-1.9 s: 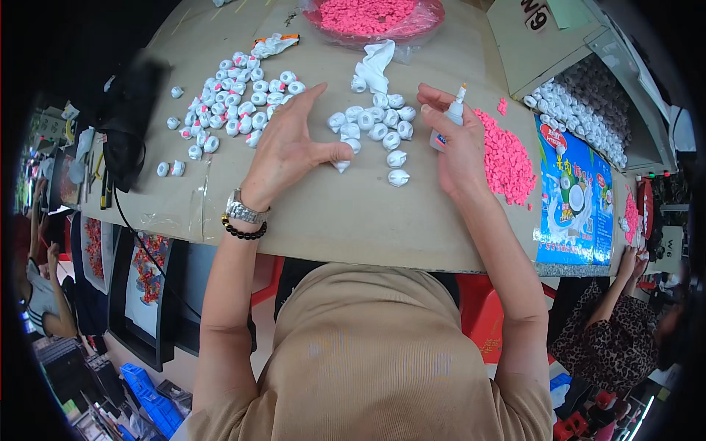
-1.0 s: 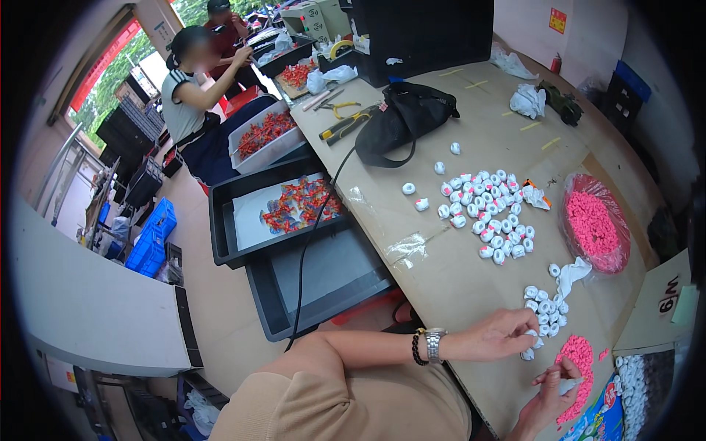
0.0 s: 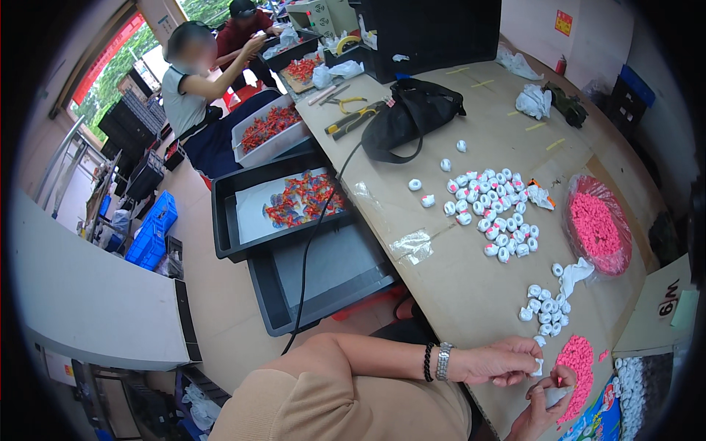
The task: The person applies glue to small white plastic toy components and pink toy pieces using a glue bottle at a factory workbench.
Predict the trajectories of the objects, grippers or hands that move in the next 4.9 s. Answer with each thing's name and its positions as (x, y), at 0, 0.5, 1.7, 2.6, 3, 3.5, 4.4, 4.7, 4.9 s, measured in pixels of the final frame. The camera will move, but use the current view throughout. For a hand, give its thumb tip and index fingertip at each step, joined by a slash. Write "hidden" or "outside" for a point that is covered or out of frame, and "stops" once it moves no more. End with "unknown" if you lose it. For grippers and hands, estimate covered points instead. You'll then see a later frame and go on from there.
small glue bottle with orange nozzle: (554, 396) (544, 386) (540, 387) (541, 387) (543, 390) (575, 390) (568, 377) (550, 379) (541, 381)
white plastic toy component: (537, 367) (525, 337) (522, 345) (522, 347) (523, 345) (522, 348) (525, 349) (524, 356) (524, 356)
tiny pink toy piece: hidden hidden hidden hidden hidden hidden (551, 363) (534, 363) (526, 363)
left hand: (537, 366)/(539, 370) (522, 337)/(531, 334) (522, 340)/(531, 344) (522, 343)/(529, 343) (522, 343)/(529, 342) (521, 345)/(528, 345) (522, 348)/(530, 345) (521, 355)/(530, 350) (521, 356)/(531, 350)
right hand: (533, 390)/(557, 370) (533, 385)/(554, 368) (535, 386)/(545, 385) (536, 387)/(547, 386) (536, 389)/(550, 388) (565, 374)/(579, 369) (553, 365)/(555, 364) (537, 364)/(540, 358) (529, 365)/(533, 360)

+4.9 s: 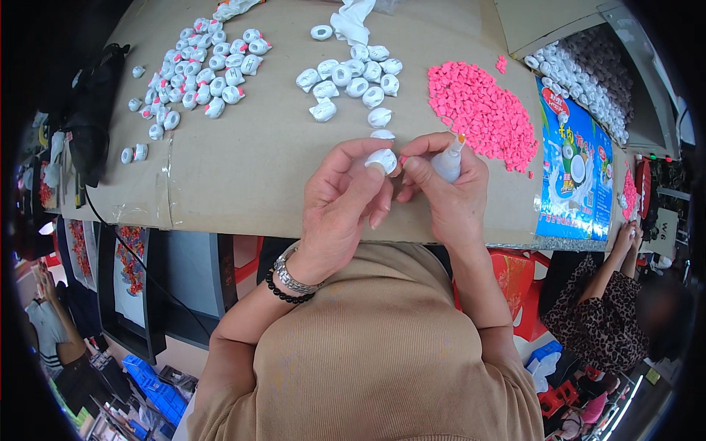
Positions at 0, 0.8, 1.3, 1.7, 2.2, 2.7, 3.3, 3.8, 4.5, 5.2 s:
small glue bottle with orange nozzle: (447, 163) (449, 172) (443, 177) (443, 176) (437, 172) (480, 187) (440, 207) (458, 188) (438, 188) (432, 194)
white plastic toy component: (382, 161) (392, 174) (387, 175) (386, 175) (376, 161) (359, 146) (363, 148) (367, 152) (395, 177) (401, 185)
tiny pink toy piece: (403, 160) (401, 178) (395, 179) (392, 180) (407, 187) (419, 193) (423, 188) (427, 184) (411, 179) (411, 189)
left hand: (374, 166)/(388, 144) (385, 185)/(393, 158) (382, 178)/(392, 159) (381, 177)/(394, 160) (371, 163)/(385, 146) (353, 148)/(370, 130) (358, 150)/(373, 134) (361, 153)/(377, 134) (392, 189)/(391, 156) (392, 191)/(395, 167)
right hand: (408, 159)/(407, 150) (403, 178)/(420, 168) (394, 181)/(410, 168) (393, 180)/(407, 173) (394, 170)/(397, 155) (451, 180)/(453, 172) (443, 200)/(426, 191) (439, 187)/(436, 181) (420, 179)/(419, 180) (420, 185)/(424, 188)

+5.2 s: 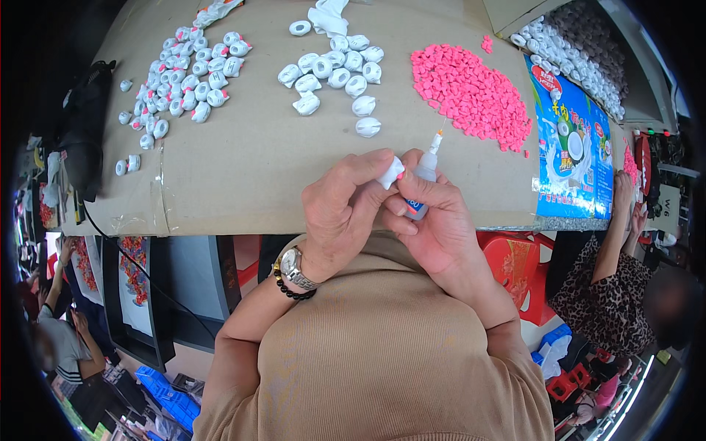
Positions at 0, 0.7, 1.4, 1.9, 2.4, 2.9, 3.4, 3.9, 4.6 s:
small glue bottle with orange nozzle: (422, 179) (440, 169) (472, 158) (472, 149) (454, 159) (443, 170) stops
white plastic toy component: (389, 172) (383, 170) (245, 116) (229, 100) stops
white plastic toy component: (367, 127) (367, 127) (367, 127) (369, 127) (363, 142) (357, 145) stops
tiny pink toy piece: (400, 175) (387, 177) (292, 122) (238, 96) stops
left hand: (382, 180)/(382, 155) (382, 176)/(398, 154) (253, 117)/(252, 110) (363, 148)/(363, 120) (367, 154)/(362, 140) (355, 150)/(361, 131) stops
right hand: (409, 170)/(414, 174) (391, 182)/(426, 149) (449, 173)/(458, 134) (449, 167)/(463, 121) (442, 168)/(454, 148) (432, 184)/(452, 163) (431, 182)/(445, 164) (427, 183)/(446, 162) (427, 186)/(447, 166)

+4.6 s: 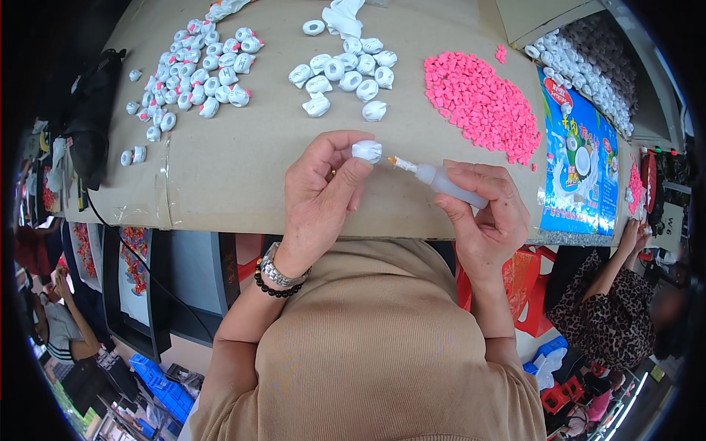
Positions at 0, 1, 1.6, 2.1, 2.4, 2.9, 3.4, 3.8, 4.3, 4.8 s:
small glue bottle with orange nozzle: (448, 183) (459, 109) (461, 143) (454, 169) (458, 175) (449, 198) (451, 189) (450, 190) (495, 175) (470, 167)
white plastic toy component: (366, 151) (375, 153) (376, 154) (384, 156) (389, 162) (392, 168) (396, 178) (387, 174) (239, 110) (246, 108)
tiny pink toy piece: hidden hidden hidden (411, 166) (411, 172) (402, 177) (404, 184) (329, 146) (248, 112) (256, 109)
left hand: (367, 157)/(369, 138) (372, 159)/(375, 143) (376, 159)/(380, 146) (373, 156)/(391, 149) (379, 161)/(396, 154) (389, 177)/(387, 153) (394, 187)/(395, 160) (391, 184)/(390, 166) (245, 115)/(237, 102) (324, 137)/(333, 112)
right hand: (434, 195)/(456, 176) (449, 117)/(461, 105) (433, 145)/(444, 141) (413, 174)/(410, 157) (415, 174)/(414, 159) (412, 187)/(419, 173) (409, 182)/(425, 171) (408, 185)/(416, 173) (454, 169)/(463, 160) (427, 162)/(433, 146)

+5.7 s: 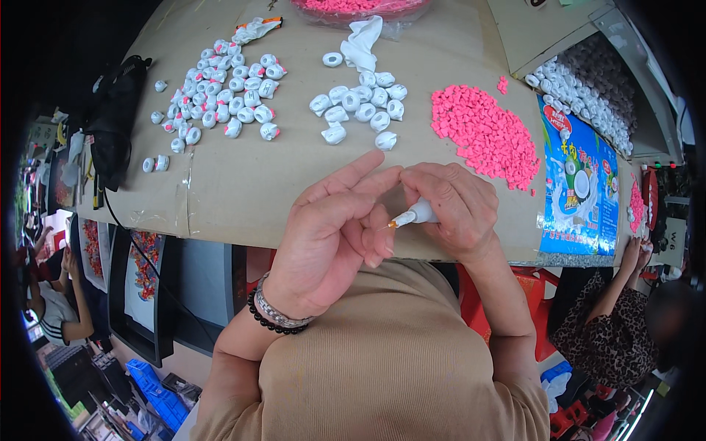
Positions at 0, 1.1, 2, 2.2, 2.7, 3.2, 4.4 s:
small glue bottle with orange nozzle: (419, 213) (442, 212) (432, 214) (444, 203) (456, 198) (434, 221) (475, 196)
left hand: (366, 195)/(378, 162) (361, 201)/(388, 168) (368, 218)/(395, 173) (374, 220)/(401, 178) (370, 198)/(388, 178) (356, 190)/(390, 181) (349, 180)/(388, 173)
right hand: (414, 190)/(418, 176) (423, 186)/(424, 175) (420, 196)/(428, 190) (429, 187)/(435, 181) (420, 193)/(420, 185) (418, 199)/(418, 186) (440, 177)/(447, 170)

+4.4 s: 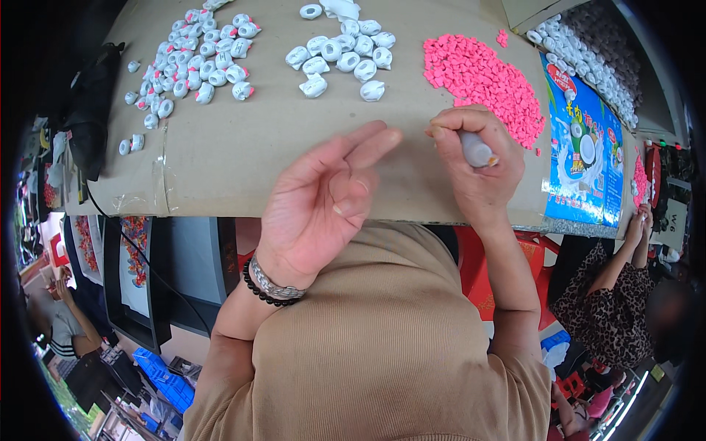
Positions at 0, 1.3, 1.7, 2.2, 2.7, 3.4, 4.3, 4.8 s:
small glue bottle with orange nozzle: (477, 151) (434, 157) (435, 155) (440, 151) (440, 170) (419, 173) (445, 156) (446, 151)
left hand: (331, 135)/(377, 127) (365, 150)/(384, 137) (369, 150)/(399, 134) (367, 152)/(397, 134) (353, 151)/(381, 125) (372, 173)/(374, 130) (368, 159)/(369, 110) (374, 166)/(366, 106)
right hand: (436, 130)/(444, 121) (388, 146)/(388, 132) (395, 144)/(395, 133) (399, 141)/(394, 131) (402, 146)/(405, 132) (402, 152)/(406, 140) (398, 143)/(401, 139) (403, 140)/(406, 143)

